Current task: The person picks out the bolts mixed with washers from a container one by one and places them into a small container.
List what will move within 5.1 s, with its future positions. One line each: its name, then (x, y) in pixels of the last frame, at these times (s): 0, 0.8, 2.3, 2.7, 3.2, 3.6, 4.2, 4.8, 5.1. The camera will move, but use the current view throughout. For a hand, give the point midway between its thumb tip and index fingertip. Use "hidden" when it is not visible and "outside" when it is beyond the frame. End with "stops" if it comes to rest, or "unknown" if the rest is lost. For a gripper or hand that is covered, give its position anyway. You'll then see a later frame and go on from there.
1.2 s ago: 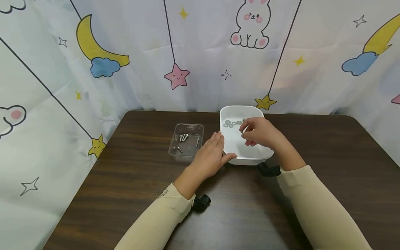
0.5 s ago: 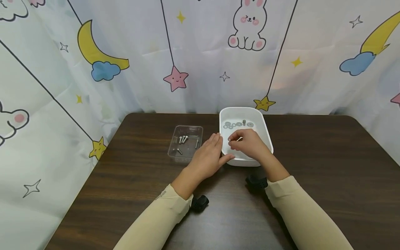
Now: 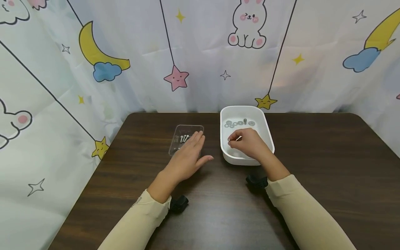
silver metal bolt: (236, 140) (235, 140) (212, 133) (196, 139) (188, 147) hidden hidden hidden (195, 149)
left hand: (209, 147) (180, 146) unknown
right hand: (230, 143) (231, 143) (211, 135) (195, 140) (190, 148) (191, 151) (191, 153) (192, 152) (204, 143)

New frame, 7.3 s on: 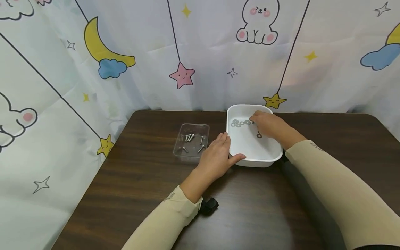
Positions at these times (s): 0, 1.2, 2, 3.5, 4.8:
silver metal bolt: hidden (255, 133) (251, 144) (242, 142) (241, 143)
right hand: (254, 125) (255, 136) (253, 146) (240, 143) (238, 144)

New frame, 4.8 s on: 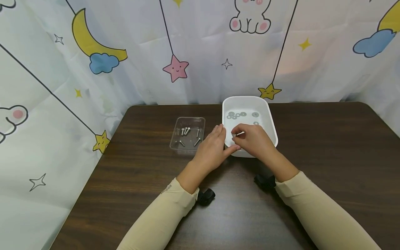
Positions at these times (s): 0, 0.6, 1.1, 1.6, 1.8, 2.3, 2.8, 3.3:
silver metal bolt: (237, 135) (236, 135) (235, 133) (205, 133) (196, 137) (190, 145) stops
right hand: (234, 136) (233, 137) (232, 135) (205, 134) (195, 138) (187, 146) stops

